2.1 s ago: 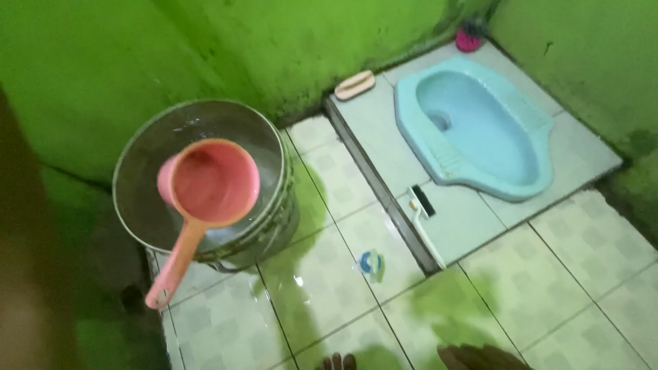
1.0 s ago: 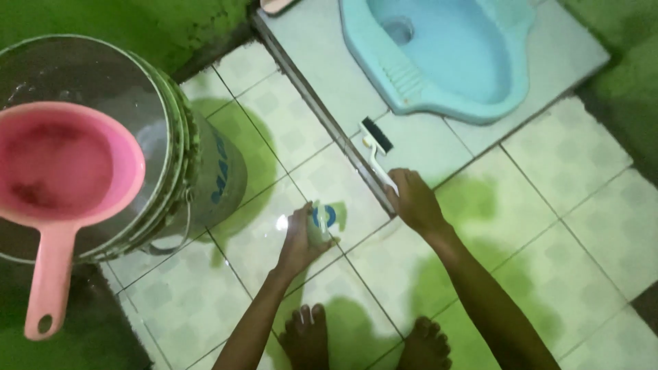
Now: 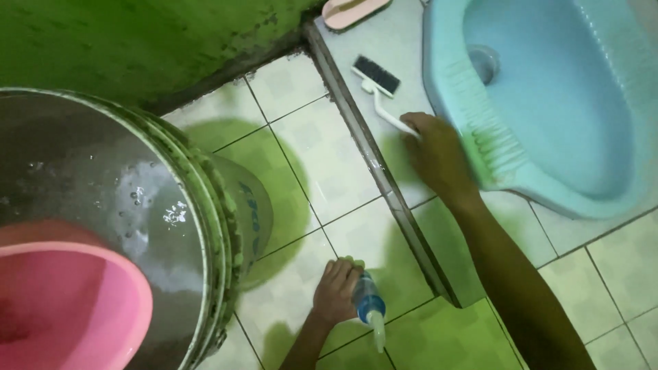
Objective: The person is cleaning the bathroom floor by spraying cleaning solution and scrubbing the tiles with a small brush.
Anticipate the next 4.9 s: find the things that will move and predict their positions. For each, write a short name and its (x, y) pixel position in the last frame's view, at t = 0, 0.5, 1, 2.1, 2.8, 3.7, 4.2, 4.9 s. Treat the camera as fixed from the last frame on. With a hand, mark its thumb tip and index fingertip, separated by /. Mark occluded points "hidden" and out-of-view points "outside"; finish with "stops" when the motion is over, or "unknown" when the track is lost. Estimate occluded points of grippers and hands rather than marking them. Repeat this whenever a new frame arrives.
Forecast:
pink plastic water dipper: (67, 306) (67, 306) (67, 306) (67, 306) (67, 306) (17, 267) (98, 174) (61, 35)
blue spray bottle: (368, 300) (367, 302) (366, 304) (354, 298) outside outside outside outside
pale pink scrub brush: (355, 10) (355, 10) (354, 16) (494, 318) (506, 309) stops
left hand: (376, 305)/(362, 272) (377, 301)/(362, 271) (378, 302)/(360, 273) (375, 304)/(354, 278) outside outside (100, 338)/(113, 317) outside
right hand: (407, 137)/(400, 124) (405, 113)/(404, 106) (375, 25)/outside (519, 358)/(526, 340) outside outside outside outside/(479, 369)

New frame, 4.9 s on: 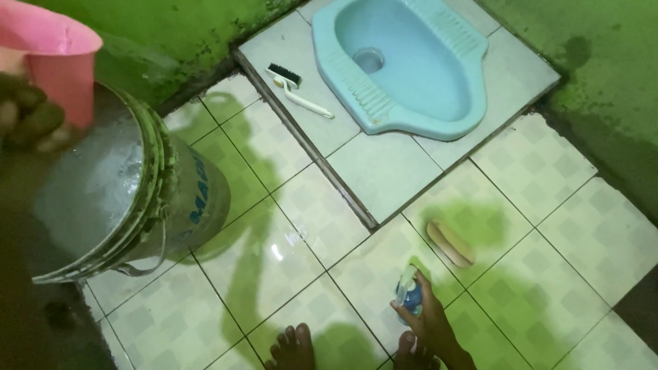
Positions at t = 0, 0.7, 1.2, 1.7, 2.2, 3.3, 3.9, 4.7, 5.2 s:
pink plastic water dipper: (53, 53) (151, 55) (201, 63) (360, 213) (407, 211) hidden hidden hidden hidden
blue spray bottle: (409, 295) (404, 299) (403, 304) (384, 327) (379, 340) (401, 323) (415, 327) (412, 329) (433, 339)
left hand: (302, 335)/(297, 335) (131, 59)/(131, 53) (215, 98)/(206, 100) (356, 270)/(342, 250) (404, 299)/(402, 296) (307, 337)/(311, 338) (308, 344)/(309, 334) (308, 348)/(311, 336) (307, 339)/(310, 338)
right hand: (393, 308)/(412, 272) (389, 313)/(404, 273) (388, 322)/(401, 283) (374, 340)/(384, 303) (372, 350)/(377, 320) (385, 341)/(400, 294) (397, 322)/(409, 301) (408, 320)/(407, 294) (419, 329)/(428, 287)

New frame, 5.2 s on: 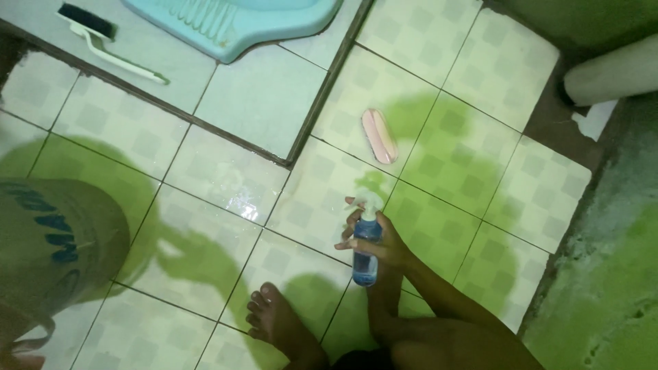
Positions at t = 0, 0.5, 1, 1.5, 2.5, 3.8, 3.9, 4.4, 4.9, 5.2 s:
blue spray bottle: (366, 247) (380, 234) (402, 226) (394, 234) (389, 230) (235, 249) (225, 251) (222, 261) stops
pale pink scrub brush: (378, 136) (378, 136) (378, 136) (378, 136) (378, 136) (376, 129) (377, 127) (341, 160) (328, 172) (343, 181)
left hand: (263, 300)/(265, 298) (264, 298)/(267, 298) (190, 304)/(179, 304) (140, 286)/(134, 290) (177, 272)/(175, 276) (265, 246)/(239, 228) (253, 245)/(230, 231) (245, 255)/(222, 241) (246, 256)/(211, 239) (245, 255)/(212, 240)
right hand: (349, 245)/(347, 201) (357, 229)/(362, 199) (382, 223)/(391, 203) (373, 232)/(384, 214) (368, 233)/(379, 208) (365, 145)/(383, 113) (364, 141)/(381, 111) (346, 163)/(340, 141) (339, 167)/(330, 146) (353, 169)/(341, 152)

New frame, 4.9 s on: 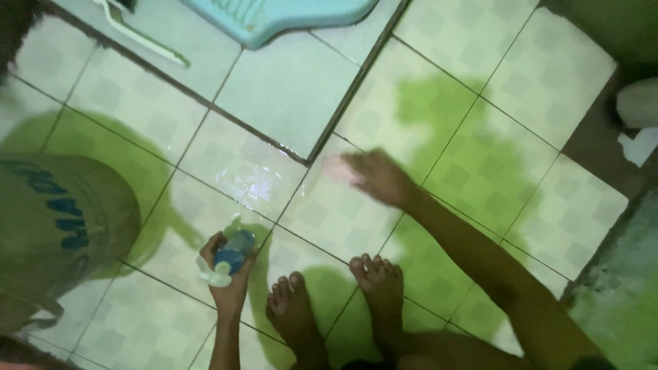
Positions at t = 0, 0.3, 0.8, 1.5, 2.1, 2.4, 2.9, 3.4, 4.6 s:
pale pink scrub brush: (344, 170) (360, 182) (430, 158) (385, 177) (363, 163) (368, 152) (355, 132) (380, 123) (440, 176)
left hand: (254, 253)/(219, 232) (253, 252)/(220, 233) (252, 252)/(221, 235) (252, 253)/(224, 238) (254, 253)/(225, 238) (256, 253)/(224, 240) (256, 254)/(226, 240) (259, 245)/(233, 225) (253, 244)/(236, 227)
right hand: (359, 170)/(352, 147) (373, 176)/(363, 155) (432, 168)/(410, 156) (395, 180)/(392, 154) (370, 170)/(368, 146) (370, 164)/(374, 138) (363, 143)/(369, 113) (369, 143)/(382, 115) (424, 194)/(440, 167)

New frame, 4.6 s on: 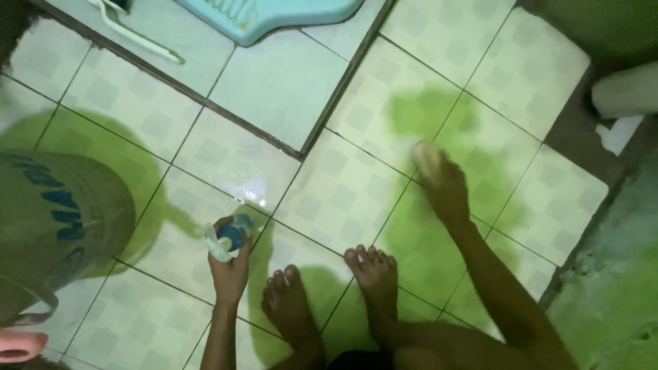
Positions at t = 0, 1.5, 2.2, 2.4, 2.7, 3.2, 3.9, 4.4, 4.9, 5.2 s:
pale pink scrub brush: (429, 163) (452, 97) (436, 73) (372, 132) (369, 98) (404, 47) (335, 155) (312, 204) (429, 103) (309, 244)
right hand: (415, 182)/(429, 155) (434, 109)/(450, 94) (421, 85)/(444, 64) (378, 136)/(372, 112) (382, 100)/(381, 73) (406, 53)/(402, 37) (346, 159)/(332, 145) (331, 200)/(307, 190) (398, 129)/(421, 100) (320, 249)/(315, 231)

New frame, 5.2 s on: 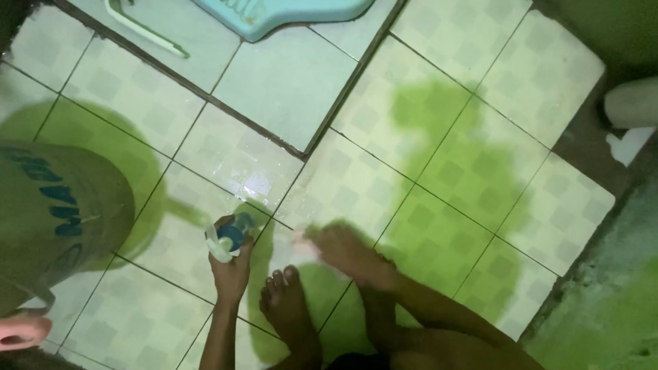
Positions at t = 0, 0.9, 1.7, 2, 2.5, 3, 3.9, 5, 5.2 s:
blue spray bottle: (229, 237) (230, 236) (229, 236) (230, 236) (228, 233) (229, 237) (230, 237) (240, 234) (276, 242)
pale pink scrub brush: (309, 245) (324, 237) (417, 112) (478, 85) (421, 53) (387, 58) (343, 139) (401, 127) (396, 138)
left hand: (247, 232)/(231, 214) (250, 231)/(233, 216) (250, 233)/(234, 217) (249, 232)/(234, 216) (250, 234)/(232, 217) (250, 231)/(233, 217) (249, 232)/(229, 215) (263, 238)/(224, 212) (296, 251)/(283, 220)
right hand: (321, 251)/(316, 232) (329, 252)/(322, 238) (412, 129)/(434, 99) (480, 92)/(474, 65) (431, 65)/(414, 41) (403, 73)/(398, 46) (352, 144)/(363, 109) (396, 143)/(416, 110) (389, 151)/(410, 121)

